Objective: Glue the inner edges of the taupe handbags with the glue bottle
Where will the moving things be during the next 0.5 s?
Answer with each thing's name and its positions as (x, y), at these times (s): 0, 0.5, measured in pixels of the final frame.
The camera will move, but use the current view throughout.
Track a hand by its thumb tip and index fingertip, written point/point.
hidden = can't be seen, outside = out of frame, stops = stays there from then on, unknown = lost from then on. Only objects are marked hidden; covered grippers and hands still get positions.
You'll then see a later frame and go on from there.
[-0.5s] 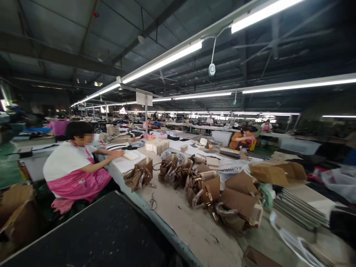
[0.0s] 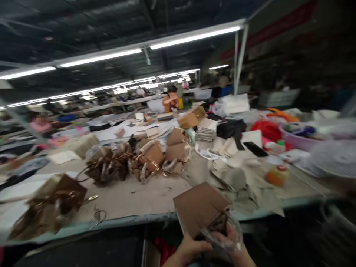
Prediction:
left hand: (214, 254)/(215, 232) (208, 237)/(203, 229)

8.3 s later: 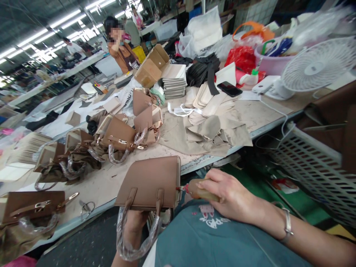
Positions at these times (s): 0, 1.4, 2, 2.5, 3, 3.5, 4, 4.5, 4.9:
taupe handbag with plastic-wrapped handles: hidden (152, 183) (152, 184) (155, 180) (156, 168) (158, 157) (158, 158) (162, 154) (163, 150)
amber glue bottle with red nozzle: (200, 190) (207, 176) (201, 171) (198, 171) (197, 173) (198, 175) (199, 174) (202, 167) (200, 163)
right hand: (206, 196)/(200, 193) (208, 180)/(206, 170) (202, 173)/(202, 165) (200, 175)/(197, 168) (202, 176)/(196, 170) (205, 179)/(198, 172) (203, 177)/(197, 172) (204, 170)/(201, 163) (202, 168)/(200, 162)

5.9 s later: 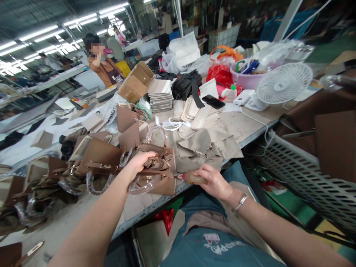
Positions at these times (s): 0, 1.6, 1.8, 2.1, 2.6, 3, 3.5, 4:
right hand: (198, 179)/(193, 175) (197, 179)/(195, 171) (199, 182)/(198, 173) (198, 187)/(196, 179) (200, 184)/(196, 179) (201, 183)/(194, 181) (202, 175)/(196, 173) (201, 175)/(195, 173)

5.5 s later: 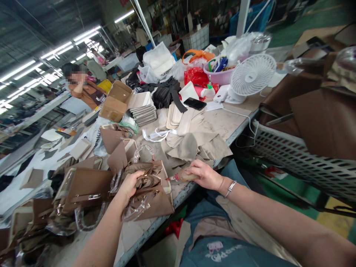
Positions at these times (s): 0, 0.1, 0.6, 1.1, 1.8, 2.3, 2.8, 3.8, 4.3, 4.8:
amber glue bottle with red nozzle: (185, 176) (186, 175) (185, 164) (187, 170) (189, 168) (186, 161) (188, 163) (188, 158) (187, 166) (186, 161)
right hand: (191, 175)/(186, 173) (191, 175)/(185, 173) (189, 168)/(184, 164) (190, 173)/(184, 169) (192, 172)/(186, 168) (189, 164)/(182, 162) (189, 166)/(184, 165) (189, 164)/(184, 159) (189, 170)/(182, 168) (186, 166)/(183, 161)

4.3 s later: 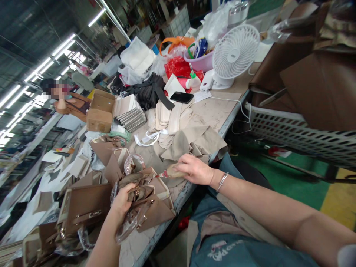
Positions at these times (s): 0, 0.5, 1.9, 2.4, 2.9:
taupe handbag with plastic-wrapped handles: (147, 201) (149, 203) (152, 197) (167, 191) (169, 194)
amber glue bottle with red nozzle: (175, 171) (172, 167) (204, 147) (204, 126) (194, 139)
left hand: (138, 186)/(138, 185) (141, 186)/(141, 185) (155, 224)/(159, 216) (177, 220)/(178, 205) (185, 205)/(187, 200)
right hand: (182, 172)/(174, 171) (178, 168)/(172, 164) (201, 149)/(204, 138) (199, 133)/(208, 122) (190, 209)/(187, 214)

